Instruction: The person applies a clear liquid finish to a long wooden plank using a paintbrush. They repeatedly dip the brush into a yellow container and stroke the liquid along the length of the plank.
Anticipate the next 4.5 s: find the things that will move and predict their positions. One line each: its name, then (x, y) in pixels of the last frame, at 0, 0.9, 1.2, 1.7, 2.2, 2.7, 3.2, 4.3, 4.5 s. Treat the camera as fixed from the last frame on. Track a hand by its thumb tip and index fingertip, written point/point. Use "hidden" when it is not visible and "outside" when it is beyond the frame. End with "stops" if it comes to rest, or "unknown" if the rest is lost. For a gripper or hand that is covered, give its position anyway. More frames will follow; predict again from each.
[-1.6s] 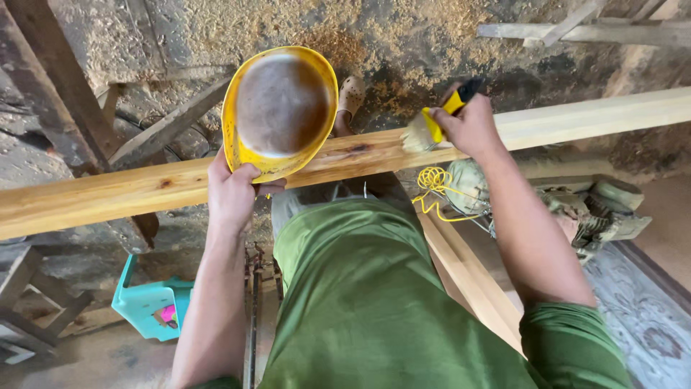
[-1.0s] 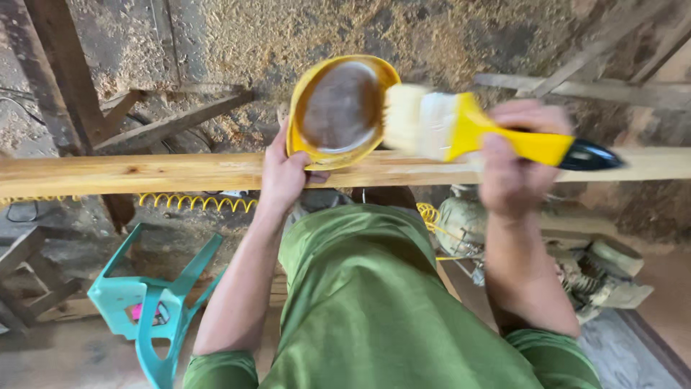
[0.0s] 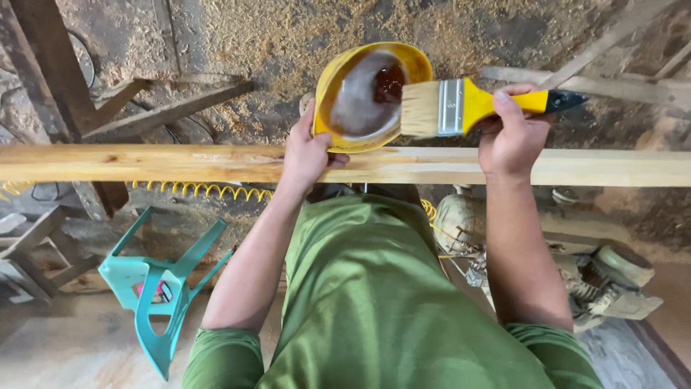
yellow hard hat used as a container: (370, 97) (353, 107) (332, 106) (352, 107) (349, 103) (344, 103) (325, 108) (409, 95) (420, 88)
paintbrush with yellow and black handle: (484, 105) (488, 136) (417, 120) (601, 152) (456, 152) (473, 155) (546, 157) (532, 128) (660, 145)
left hand: (327, 138)/(321, 94) (319, 152)/(324, 123) (304, 154)/(308, 132) (318, 152)/(324, 126) (318, 150)/(323, 123) (316, 150)/(320, 126) (302, 156)/(305, 131) (377, 142)/(384, 123) (390, 142)/(398, 124)
right hand: (503, 99)/(512, 94) (503, 129)/(498, 135) (423, 107)/(428, 108) (592, 139)/(601, 142) (460, 144)/(470, 143) (478, 152)/(488, 148) (538, 155)/(544, 158) (547, 121)/(556, 125) (654, 130)/(666, 135)

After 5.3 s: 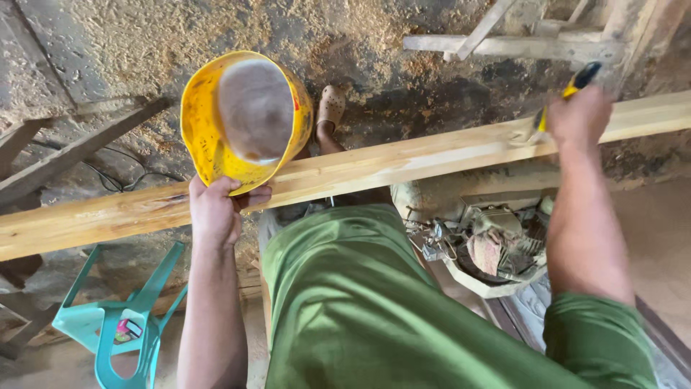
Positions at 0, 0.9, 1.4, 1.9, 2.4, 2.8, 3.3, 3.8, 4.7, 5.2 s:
yellow hard hat used as a container: (246, 122) (259, 114) (219, 120) (235, 115) (157, 121) (149, 119) (188, 120) (220, 108) (280, 94) (279, 93)
paintbrush with yellow and black handle: (554, 106) (439, 147) (558, 86) (318, 110) (451, 68) (325, 97) (462, 99) (413, 119) (468, 113) (575, 82)
left hand: (235, 180)/(246, 162) (243, 173)/(252, 155) (216, 183)/(221, 171) (228, 167)/(237, 154) (163, 172)/(181, 162) (160, 181)/(159, 163) (189, 180)/(188, 158) (212, 170)/(216, 147) (259, 155)/(268, 136) (264, 151)/(269, 132)
right hand: (544, 100)/(554, 99) (428, 136)/(436, 139) (555, 77)/(568, 84) (303, 95)/(326, 87) (464, 72)/(479, 78) (321, 94)/(326, 96) (459, 91)/(460, 88) (406, 102)/(413, 103) (455, 110)/(454, 104) (577, 78)/(583, 79)

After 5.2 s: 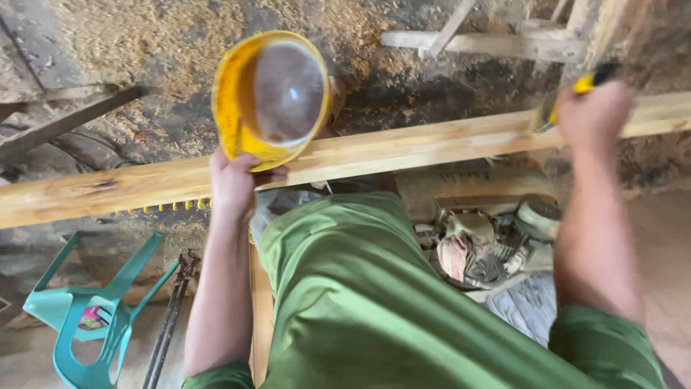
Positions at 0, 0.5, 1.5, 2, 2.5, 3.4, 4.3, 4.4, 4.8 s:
yellow hard hat used as a container: (272, 100) (306, 113) (313, 112) (286, 113) (279, 123) (276, 114) (288, 106) stops
paintbrush with yellow and black handle: (568, 100) (334, 91) (435, 125) (413, 142) (398, 130) (560, 114) (406, 116) (397, 124) (574, 105)
left hand: (255, 156)/(261, 138) (270, 155)/(254, 111) (268, 155)/(255, 112) (248, 162)/(242, 115) (247, 172)/(243, 126) (247, 165)/(251, 129) (272, 160)/(276, 142) stops
right hand: (569, 96)/(575, 98) (323, 91)/(335, 86) (459, 124)/(467, 126) (418, 130)/(428, 133) (403, 120)/(420, 115) (550, 100)/(564, 97) (413, 117)/(421, 117) (397, 118)/(405, 119) (573, 107)/(580, 109)

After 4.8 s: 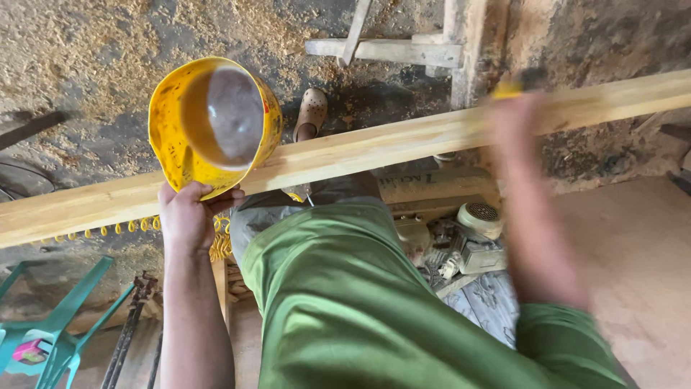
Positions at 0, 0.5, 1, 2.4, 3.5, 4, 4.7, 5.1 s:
yellow hard hat used as a container: (215, 126) (215, 129) (177, 135) (227, 118) (309, 87) (319, 94) stops
paintbrush with yellow and black handle: (505, 97) (553, 111) (296, 132) (416, 105) (427, 71) (381, 88) (438, 98) (478, 102)
left hand: (204, 185)/(209, 165) (204, 187)/(212, 167) (175, 195)/(178, 174) (210, 173)/(207, 142) (267, 133)/(244, 87) (274, 137)/(253, 97) (272, 132)/(255, 86) (268, 138)/(251, 83)
right hand: (504, 99)/(511, 100) (555, 99)/(561, 100) (293, 119)/(300, 125) (420, 93)/(429, 97) (441, 59)/(456, 58) (375, 83)/(386, 78) (458, 85)/(465, 82) (487, 87)/(494, 86)

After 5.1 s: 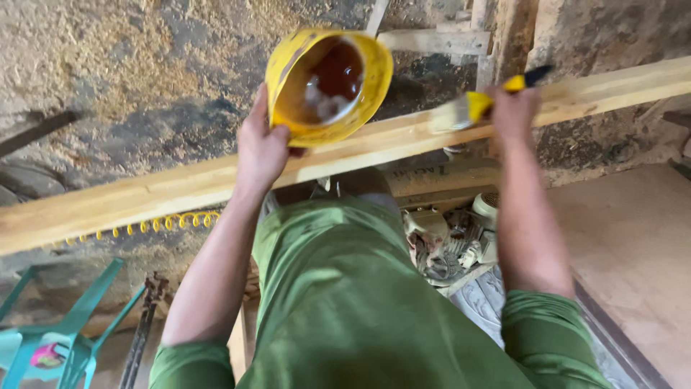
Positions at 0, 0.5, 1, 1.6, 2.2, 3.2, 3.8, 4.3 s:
yellow hard hat used as a container: (328, 88) (303, 97) (300, 95) (300, 94) (295, 96) (320, 92) (333, 94) (339, 96)
paintbrush with yellow and black handle: (486, 102) (445, 89) (570, 86) (516, 87) (532, 68) (442, 113) (461, 94) (584, 65)
left hand: (281, 129)/(267, 77) (265, 141)/(264, 93) (260, 137)/(258, 89) (262, 140)/(263, 91) (265, 142)/(267, 105) (291, 136)/(298, 109) (311, 146)/(318, 128) (314, 147)/(322, 126)
right hand: (495, 87)/(501, 86) (447, 76)/(455, 73) (566, 78)/(578, 76) (517, 73)/(526, 68) (524, 67)/(527, 69) (447, 105)/(455, 109) (470, 79)/(478, 82) (555, 72)/(566, 72)

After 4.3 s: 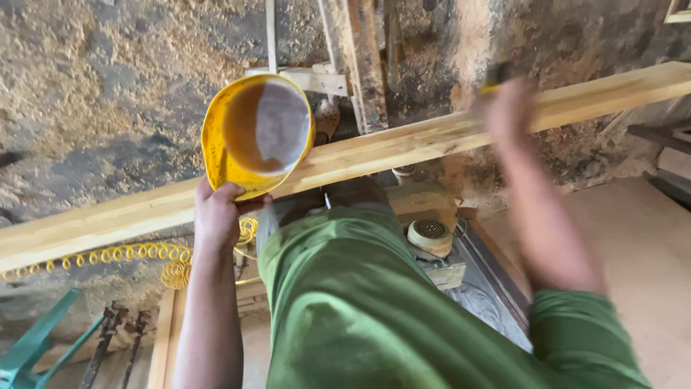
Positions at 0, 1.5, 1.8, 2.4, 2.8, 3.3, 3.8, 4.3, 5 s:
yellow hard hat used as a container: (258, 136) (263, 141) (229, 146) (180, 150) (219, 139) (255, 132) (285, 122) (408, 102) (441, 102)
paintbrush with yellow and black handle: (488, 93) (386, 113) (472, 94) (327, 107) (448, 83) (530, 95) (430, 114) (672, 96) (538, 100)
left hand: (236, 188)/(245, 166) (239, 191)/(245, 165) (212, 201)/(217, 175) (179, 208)/(185, 182) (201, 193)/(213, 175) (242, 186)/(249, 164) (270, 178)/(277, 156) (365, 142)/(363, 103) (396, 133)/(381, 91)
right hand: (464, 99)/(474, 99) (392, 105)/(397, 112) (471, 72)/(477, 82) (320, 95)/(333, 101) (438, 69)/(447, 74) (499, 75)/(511, 80) (424, 103)/(431, 107) (690, 81)/outside (538, 89)/(544, 89)

